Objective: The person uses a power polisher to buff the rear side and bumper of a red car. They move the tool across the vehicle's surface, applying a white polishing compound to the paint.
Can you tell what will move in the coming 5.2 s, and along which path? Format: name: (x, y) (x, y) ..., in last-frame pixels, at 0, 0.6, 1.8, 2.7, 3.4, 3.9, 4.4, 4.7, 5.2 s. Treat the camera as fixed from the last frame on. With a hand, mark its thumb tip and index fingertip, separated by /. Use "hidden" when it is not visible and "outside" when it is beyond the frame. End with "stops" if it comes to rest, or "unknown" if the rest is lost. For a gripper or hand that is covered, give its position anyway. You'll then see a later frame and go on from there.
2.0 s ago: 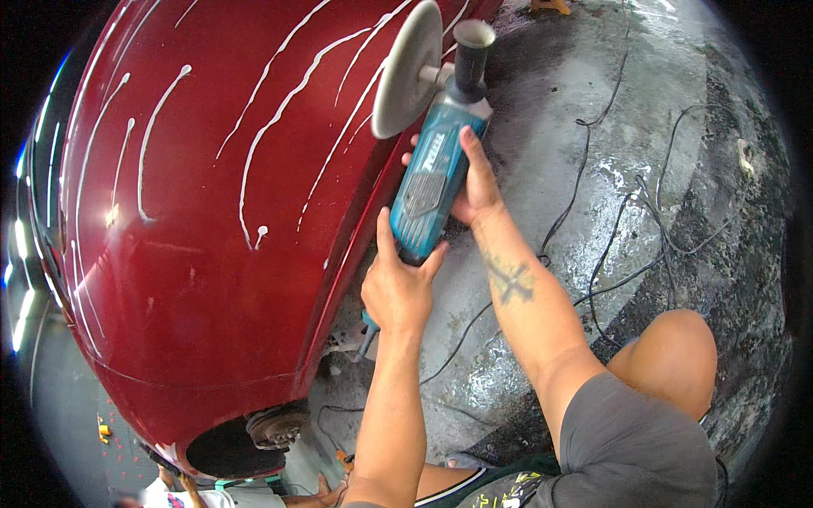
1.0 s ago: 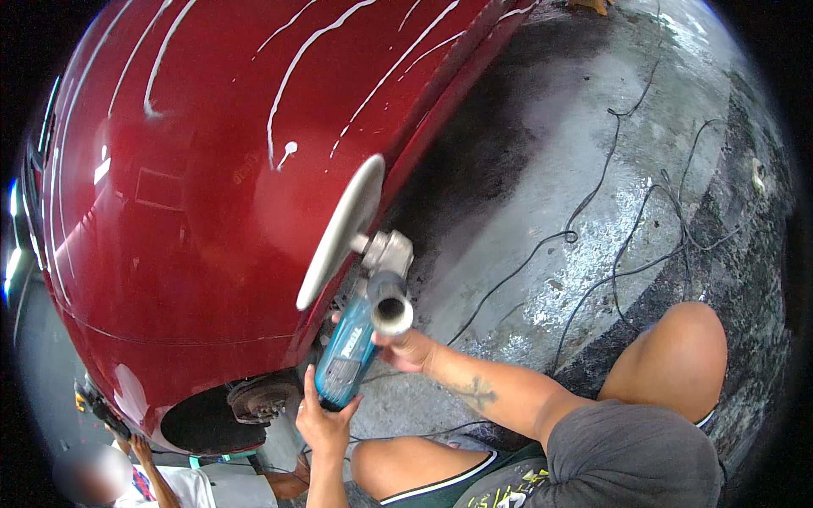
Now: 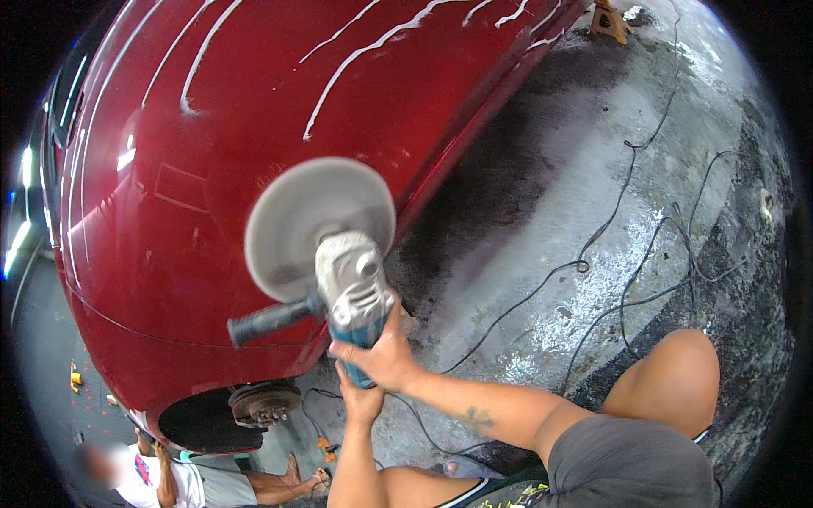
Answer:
teal power polisher with round pad: (351, 295) (420, 167) (287, 233) outside (168, 269) (349, 16) (257, 65) (236, 101) (261, 182)
left hand: (388, 370)/(347, 347) (435, 290)/(382, 261) (372, 319)/(322, 298) (445, 145)/(367, 123) (375, 297)/(345, 279) (449, 179)/(378, 163) (402, 193)/(357, 180) (391, 225)/(342, 208) (430, 278)/(409, 259)
right hand: (333, 348)/(378, 283) (393, 206)/(448, 156) (269, 299)/(330, 195) outside (216, 325)/(164, 230) (314, 41)/outside (235, 117)/outside (221, 158)/(286, 27) (279, 229)/(307, 99)

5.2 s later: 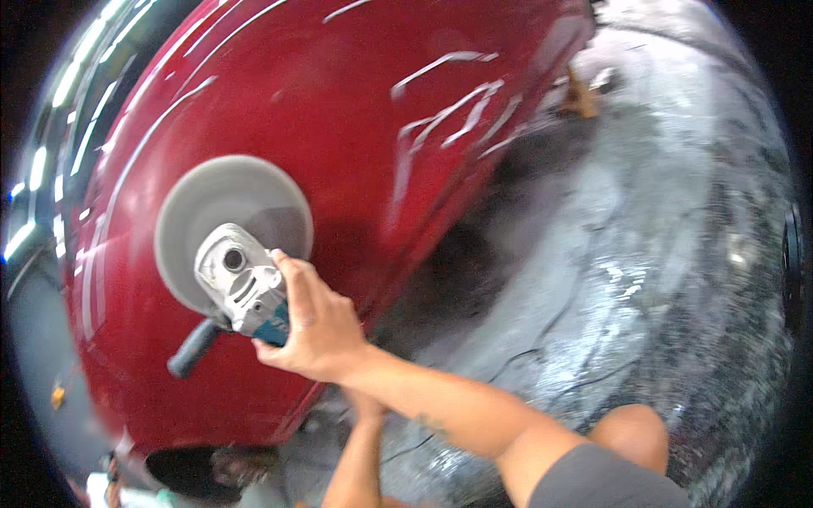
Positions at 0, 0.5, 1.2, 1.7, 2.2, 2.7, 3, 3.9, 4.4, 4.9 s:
teal power polisher with round pad: (252, 290) (355, 198) (304, 352) (401, 244) (362, 299) (322, 361) (370, 300) (346, 327) (325, 376) (411, 245)
left hand: (393, 370)/(377, 352) (406, 323)/(364, 303) (364, 411)/(326, 391) (409, 360)/(369, 340) (376, 403)/(330, 376) (350, 430)/(311, 409) (370, 405)/(337, 381) (346, 421)/(310, 395) (342, 446)/(309, 418) (397, 377)/(363, 346)
right hand: (263, 338)/(279, 248) (328, 239)/(390, 177) (288, 392)/(331, 328) (375, 276)/(426, 235) (336, 333)/(392, 284) (301, 399)/(352, 347) (340, 337)/(398, 292) (312, 362)/(371, 319) (297, 410)/(354, 367) (376, 274)/(437, 244)

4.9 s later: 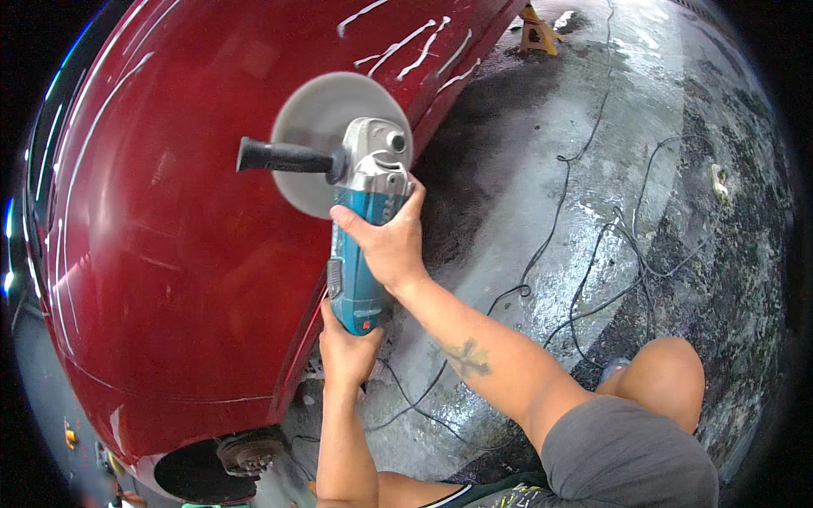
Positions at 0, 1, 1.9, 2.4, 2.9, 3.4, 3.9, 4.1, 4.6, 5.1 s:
teal power polisher with round pad: (370, 183) (289, 339) (319, 186) (289, 275) (219, 324) (303, 136) (238, 234) (213, 296) (165, 357) (265, 106)
left hand: (375, 330)/(335, 302) (330, 408)/(295, 390) (362, 307)/(313, 293) (343, 359)/(305, 343) (345, 369)/(311, 352) (363, 269)/(316, 261) (337, 322)/(295, 311) (330, 351)/(303, 344) (300, 355)/(314, 354) (352, 243)/(310, 241)
right hand: (334, 215)/(398, 177) (265, 387)/(312, 324) (294, 210)/(351, 163) (262, 326)/(313, 251) (225, 374)/(237, 290) (265, 164)/(333, 106) (215, 292)/(267, 188) (209, 354)/(226, 251) (216, 395)/(169, 345) (250, 179)/(316, 88)

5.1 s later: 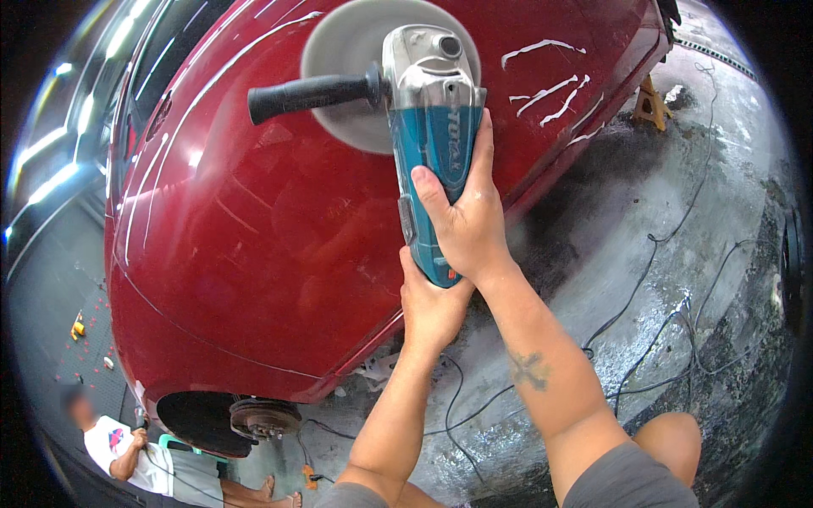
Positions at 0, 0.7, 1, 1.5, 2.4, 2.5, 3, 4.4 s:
teal power polisher with round pad: (431, 114) (297, 207) (254, 289) (440, 187) (351, 320) (386, 296) (479, 224) (492, 223)
left hand: (471, 267)/(428, 251) (401, 320)/(375, 302) (382, 355)/(382, 334) (467, 314)/(423, 292) (402, 389)/(368, 366) (417, 380)/(380, 358) (459, 346)/(424, 324) (460, 343)/(427, 315)
right hand: (411, 180)/(486, 117) (307, 294)/(360, 196) (288, 353)/(289, 281) (406, 234)/(466, 179) (338, 365)/(385, 308) (362, 343)/(413, 291) (456, 248)/(490, 224) (471, 241)/(497, 219)

